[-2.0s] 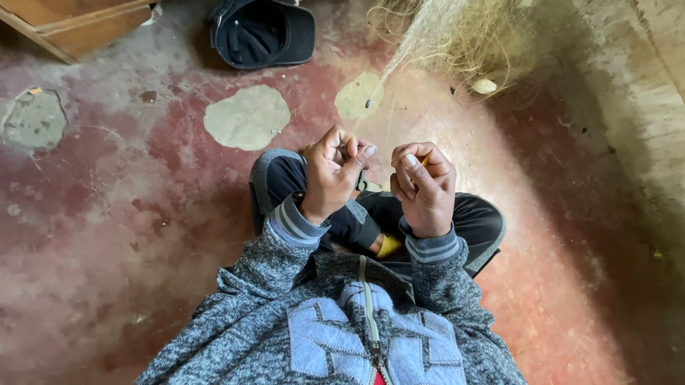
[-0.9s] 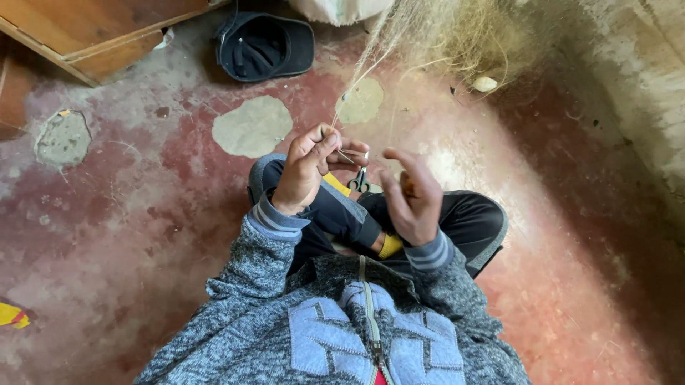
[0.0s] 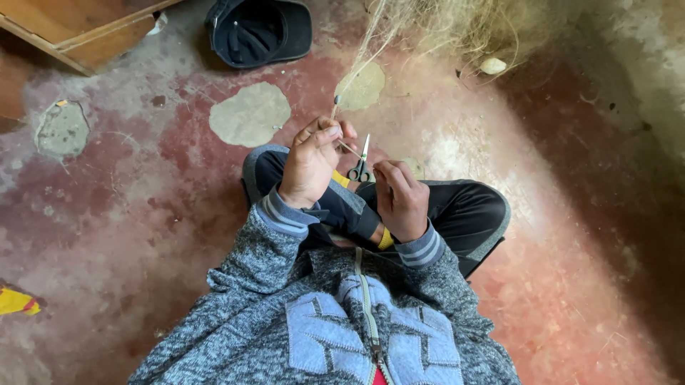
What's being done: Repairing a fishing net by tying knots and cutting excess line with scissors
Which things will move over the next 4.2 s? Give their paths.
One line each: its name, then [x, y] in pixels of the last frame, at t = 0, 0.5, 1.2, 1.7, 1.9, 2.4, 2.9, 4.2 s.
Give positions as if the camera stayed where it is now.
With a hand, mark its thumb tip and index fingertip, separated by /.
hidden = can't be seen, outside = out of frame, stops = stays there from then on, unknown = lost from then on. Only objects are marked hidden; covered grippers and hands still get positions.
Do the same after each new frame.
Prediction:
yellow netting needle: [396, 176] [416, 178] [385, 184] [361, 197] [369, 201] [414, 176] [417, 115] hidden
pale nylon fishing net: [426, 26] [441, 29] [420, 22] [393, 27] [398, 33] [415, 31] [414, 31] [420, 29]
left hand: [336, 127]/[338, 134] [351, 140]/[355, 147] [330, 125]/[335, 136] [311, 130]/[316, 147] [314, 135]/[318, 146] [336, 142]/[341, 145] [342, 153]/[356, 152] [363, 139]/[355, 148]
right hand: [378, 170]/[373, 166] [402, 169]/[397, 165] [373, 169]/[366, 160] [347, 184]/[341, 170] [354, 186]/[349, 174] [428, 167]/[430, 129] [427, 90]/[429, 52] [369, 128]/[365, 93]

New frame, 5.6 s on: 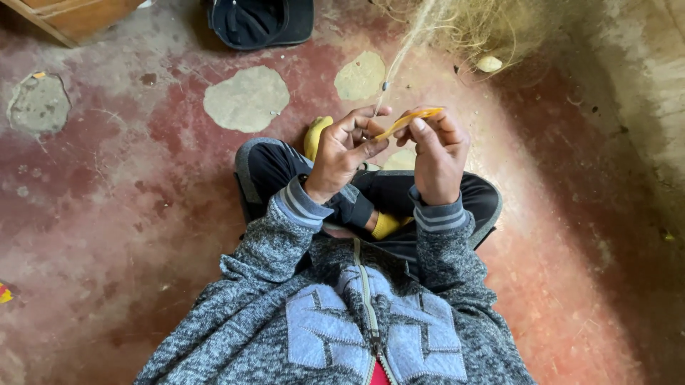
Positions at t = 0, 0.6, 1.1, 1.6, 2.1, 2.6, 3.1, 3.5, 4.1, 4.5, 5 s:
yellow netting needle: [410, 121] [454, 91] [511, 92] [543, 102] [562, 107] [509, 135] [416, 131] [379, 134] [395, 133] [397, 136] [398, 138]
pale nylon fishing net: [452, 24] [439, 34] [431, 42] [426, 45] [427, 41] [430, 40] [428, 39] [430, 42] [440, 45] stops
left hand: [390, 139]/[385, 129] [356, 125]/[363, 132] [348, 122]/[356, 130] [338, 118]/[346, 124] [338, 119]/[345, 127] [334, 120]/[342, 129] [332, 123]/[337, 129] [339, 130]/[346, 134] [354, 141]/[363, 145] [353, 142]/[361, 147] [353, 135]/[363, 136]
right hand: [415, 120]/[413, 122] [462, 92]/[457, 84] [522, 92]/[521, 92] [552, 104]/[548, 100] [571, 109]/[569, 107] [515, 138]/[506, 135] [418, 135]/[416, 121] [380, 141]/[374, 133] [371, 134]/[368, 127] [372, 137]/[373, 134] [376, 139]/[375, 140]

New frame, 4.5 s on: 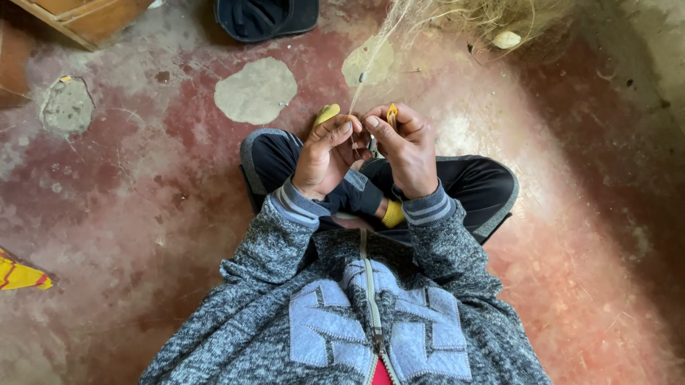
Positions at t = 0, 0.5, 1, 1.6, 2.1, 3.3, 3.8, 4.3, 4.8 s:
yellow netting needle: [392, 115] [395, 118] [389, 120] [393, 123] [423, 122] [404, 128] [385, 122] [382, 126] [374, 132]
left hand: [349, 126]/[358, 130] [348, 118]/[358, 118] [344, 113]/[351, 113] [341, 117]/[348, 116] [338, 116]/[346, 117] [338, 118]/[344, 121] [338, 123]/[344, 126] stops
right hand: [366, 118]/[367, 116] [372, 120]/[372, 121] [377, 118]/[374, 122] [398, 126]/[389, 126] [425, 134]/[419, 128] [405, 131]/[399, 126] [392, 124]/[382, 115] [389, 128]/[382, 122] [382, 132]/[374, 127]

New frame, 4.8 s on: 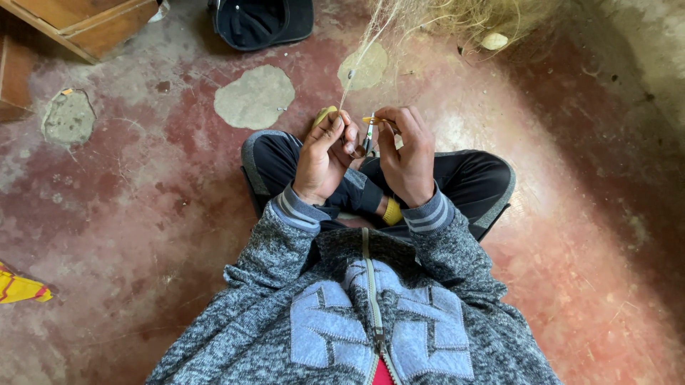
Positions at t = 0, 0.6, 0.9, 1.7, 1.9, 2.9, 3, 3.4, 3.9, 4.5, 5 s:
yellow netting needle: [377, 121] [371, 125] [368, 127] [362, 126] [373, 122] [387, 131] [385, 131] [381, 132] [374, 137] [385, 134] [461, 127]
pale nylon fishing net: [425, 19] [424, 18] [424, 20] [427, 12] [431, 8] [443, 8] [443, 7] [442, 1] outside outside [432, 1]
left hand: [341, 120]/[346, 121] [340, 121]/[348, 122] [342, 125]/[351, 124] [348, 128]/[354, 123] [350, 126]/[357, 124] [358, 125]/[364, 127] [358, 125]/[364, 128] [353, 126]/[359, 128] [352, 126]/[358, 131] [349, 117]/[354, 118] [350, 116]/[354, 115]
right hand: [384, 121]/[377, 116] [376, 126]/[375, 115] [368, 129]/[365, 103] [366, 126]/[358, 114] [374, 118]/[372, 112] [396, 131]/[392, 123] [392, 131]/[388, 126] [387, 133]/[384, 129] [381, 136]/[377, 131] [386, 133]/[379, 126] [438, 125]/[443, 125]

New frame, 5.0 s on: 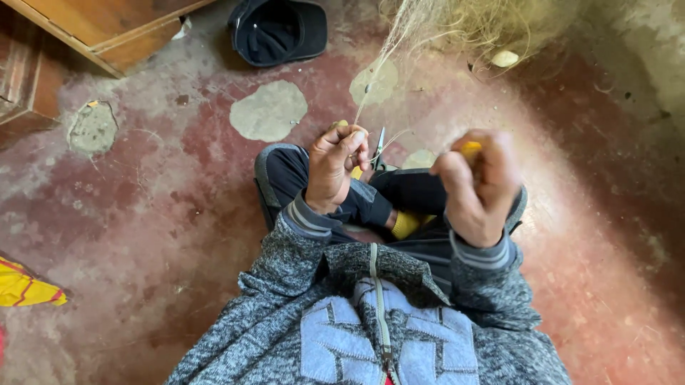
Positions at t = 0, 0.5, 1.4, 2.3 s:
yellow netting needle: [470, 149] [409, 168] [423, 161] [432, 162]
pale nylon fishing net: [442, 26] [441, 27] [434, 32] [432, 36]
left hand: [361, 133]/[364, 132] [354, 134]/[356, 133] [347, 130]/[356, 130] [345, 132]/[351, 134]
right hand: [447, 147]/[452, 146] [406, 170]/[393, 162] [405, 161]/[396, 158] [414, 162]/[409, 161]

